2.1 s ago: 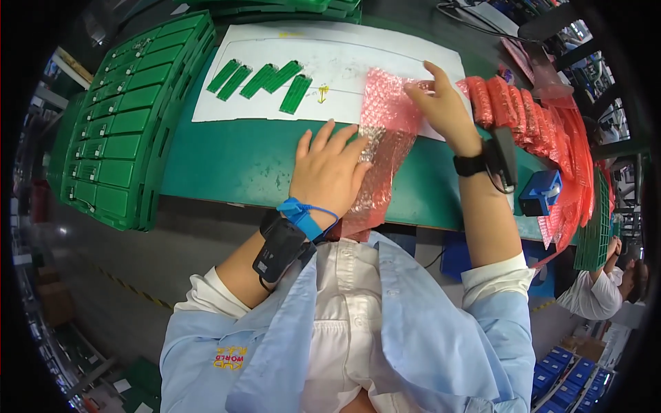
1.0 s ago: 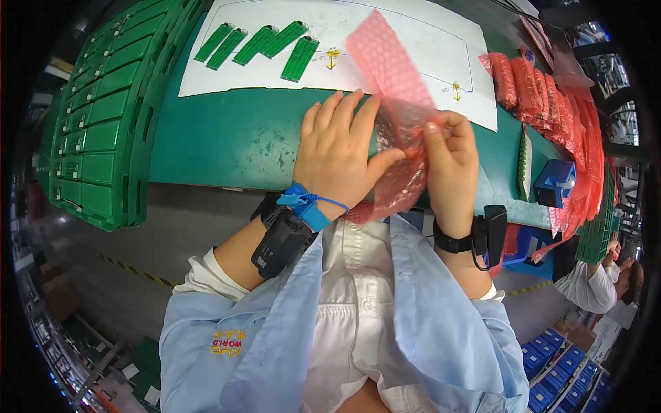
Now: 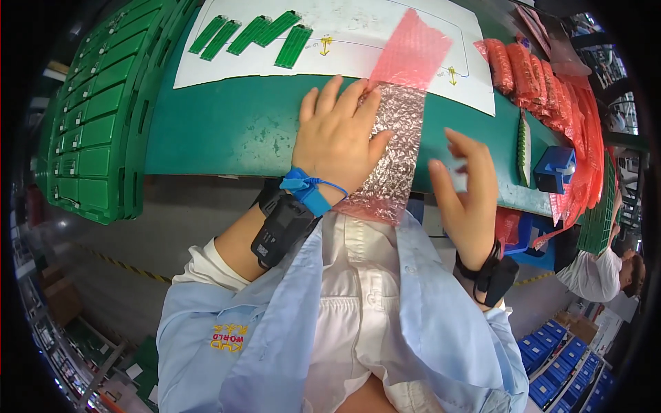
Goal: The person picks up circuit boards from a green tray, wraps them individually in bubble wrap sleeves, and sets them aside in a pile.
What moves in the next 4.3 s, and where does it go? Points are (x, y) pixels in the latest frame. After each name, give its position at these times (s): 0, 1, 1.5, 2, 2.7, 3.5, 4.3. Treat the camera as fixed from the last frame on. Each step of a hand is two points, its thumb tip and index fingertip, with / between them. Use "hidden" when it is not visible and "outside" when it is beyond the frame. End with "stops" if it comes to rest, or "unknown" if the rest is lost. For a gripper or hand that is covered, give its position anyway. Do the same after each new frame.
pink bubble wrap sheet: (397, 120) (373, 105) (392, 102) (392, 102) (392, 102) (392, 102) (398, 105)
green circuit board: (293, 46) (303, 31) (345, 13) (423, 54) (386, 43) (388, 51) (390, 60)
left hand: (381, 129)/(377, 88) (310, 54)/(301, 38) (334, 20)/(330, 17) (415, 48)/(411, 38) (390, 114)/(389, 76) (395, 102)/(397, 71) (395, 116)/(400, 83)
right hand: (427, 167)/(440, 135) (402, 110)/(406, 77) (425, 109)/(432, 78) (436, 111)/(442, 80) (402, 44)/(397, 32) (395, 57)/(392, 40) (411, 35)/(419, 10)

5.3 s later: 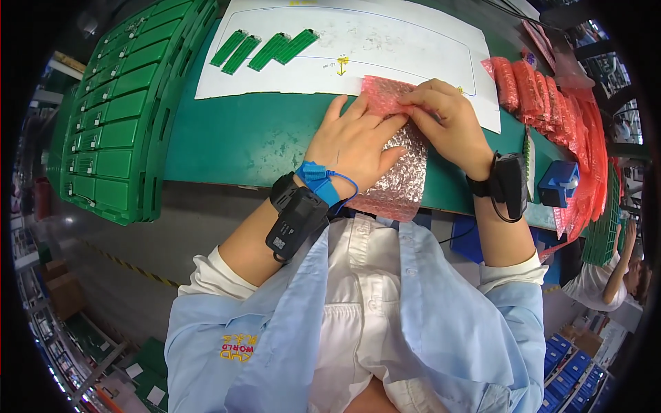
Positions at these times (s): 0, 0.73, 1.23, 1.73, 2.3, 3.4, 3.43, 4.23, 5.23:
pink bubble wrap sheet: (405, 145) (411, 140) (404, 145) (391, 143) (397, 143) hidden hidden (413, 148) (405, 153)
green circuit board: (296, 46) (296, 46) (296, 46) (320, 58) (423, 58) (393, 89) (393, 89) (393, 87) hidden
left hand: (396, 149)/(397, 118) (406, 145)/(404, 107) (391, 149)/(390, 107) (372, 151)/(372, 111) (380, 149)/(377, 112) unknown
right hand: (410, 112)/(403, 102) (427, 96)/(424, 84) (320, 29)/(310, 11) (303, 55)/(297, 37) (414, 53)/(395, 34) (407, 105)/(405, 84) (408, 105)/(405, 84) (419, 95)/(419, 80) (430, 131)/(424, 118)

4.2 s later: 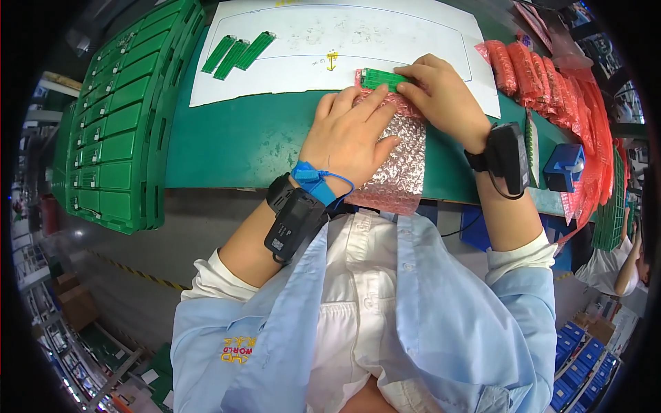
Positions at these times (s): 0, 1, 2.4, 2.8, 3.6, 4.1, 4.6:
pink bubble wrap sheet: (404, 140) (400, 146) (369, 155) (374, 145) (403, 150) (395, 159) (395, 160)
green circuit board: (255, 51) (255, 51) (264, 51) (381, 89) (387, 102) (395, 135) hidden
left hand: (392, 140)/(391, 107) (393, 144)/(396, 115) (361, 170)/(362, 131) (365, 161)/(363, 132) (388, 157)/(389, 134) (377, 143)/(375, 133) (377, 146)/(373, 141)
right hand: (403, 86)/(402, 72) (415, 123)/(407, 110) (246, 44)/(246, 38) (358, 75)/(358, 76) (400, 102)/(395, 84) (409, 138)/(404, 124) (417, 153)/(412, 137)

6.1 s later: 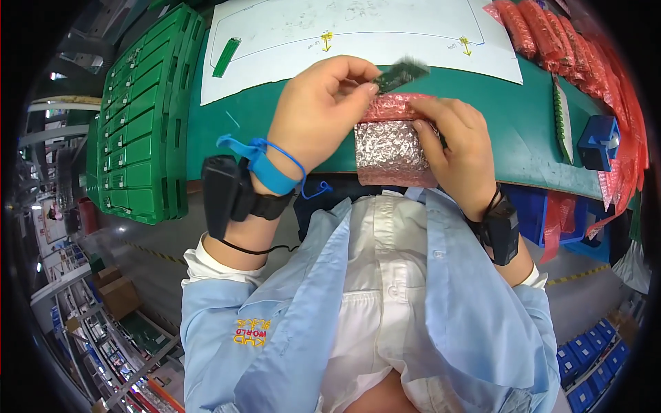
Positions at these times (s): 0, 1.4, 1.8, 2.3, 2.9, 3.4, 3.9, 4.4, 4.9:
pink bubble wrap sheet: (395, 136) (393, 135) (390, 136) (392, 133) (390, 132) (395, 135) (400, 138) (403, 140) (407, 147)
green circuit board: (397, 76) (351, 62) (390, 104) (395, 99) (394, 99) (399, 99) (403, 105) stops
left hand: (372, 85)/(374, 62) (334, 70)/(332, 55) (360, 123)/(370, 120) (364, 116)/(370, 112) (373, 108)/(383, 96) (372, 106)/(393, 94) (383, 122)/(399, 108) (387, 124)/(403, 112) (385, 120)/(384, 96)
right hand: (423, 123)/(419, 98) (428, 120)/(427, 89) (428, 117)/(440, 75) (433, 116)/(436, 80) (430, 117)/(430, 86) unknown

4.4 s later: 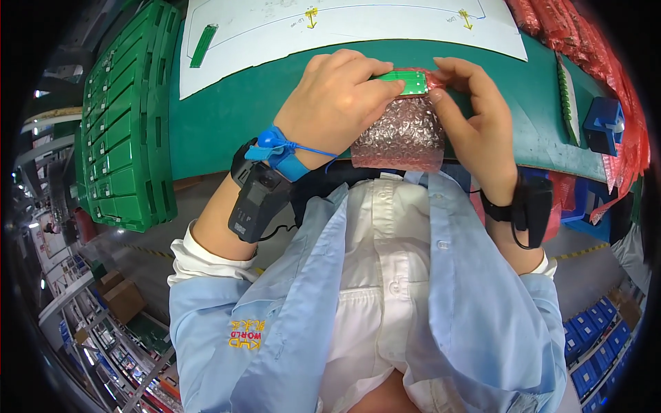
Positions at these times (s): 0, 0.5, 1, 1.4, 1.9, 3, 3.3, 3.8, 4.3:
pink bubble wrap sheet: (400, 121) (404, 128) (371, 117) (368, 123) (370, 122) (374, 128) (383, 127) (386, 125) (380, 126)
green circuit board: (401, 83) (398, 93) (364, 95) hidden hidden hidden hidden hidden hidden
green circuit board: (202, 46) (202, 46) (202, 46) (202, 46) hidden (373, 89) (378, 97) (386, 106) (365, 86)
left hand: (380, 102)/(397, 87) (377, 98)/(374, 69) (341, 119)/(329, 70) (344, 135)/(356, 114) (233, 56)/(202, 31) (371, 75)/(371, 64) (370, 84)/(368, 72) (360, 110)/(369, 95) (355, 73)/(343, 53)
right hand: (438, 89)/(440, 58) (422, 91)/(409, 73) (395, 102)/(393, 87) (391, 114)/(387, 103) (388, 111)/(390, 73) (393, 120)/(408, 42) (396, 121)/(407, 46) (399, 117)/(403, 51) (397, 120)/(401, 50)

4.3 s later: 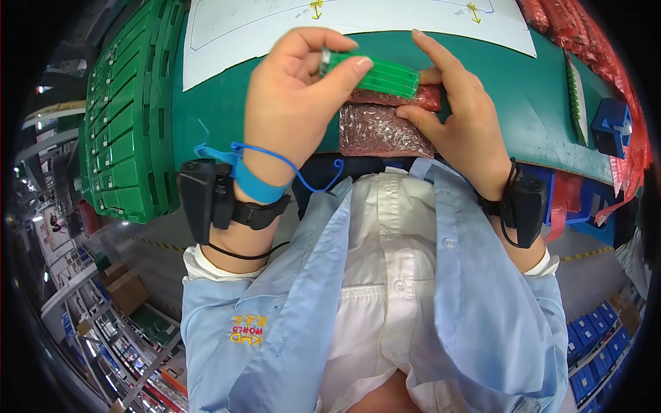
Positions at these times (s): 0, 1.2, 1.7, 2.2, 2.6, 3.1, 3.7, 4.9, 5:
pink bubble wrap sheet: (387, 117) (397, 123) (390, 129) (372, 126) (371, 128) (366, 105) (357, 117) stops
green circuit board: (372, 74) (388, 93) (386, 100) (358, 108) (360, 118) hidden hidden hidden hidden
left hand: (361, 60)/(348, 39) (390, 113)/(398, 82) (380, 113)/(395, 89) (354, 104)/(355, 68) (356, 127)/(357, 74) (371, 105)/(318, 24) (352, 110)/(335, 73) (340, 125)/(333, 111) (343, 128)/(335, 120)
right hand: (406, 111)/(410, 38) (404, 109)/(419, 30) (404, 103)/(393, 68) (395, 102)/(378, 73) (391, 109)/(375, 85) (385, 78)/(373, 62) (378, 109)/(357, 87) (380, 122)/(371, 84) (384, 124)/(375, 85)

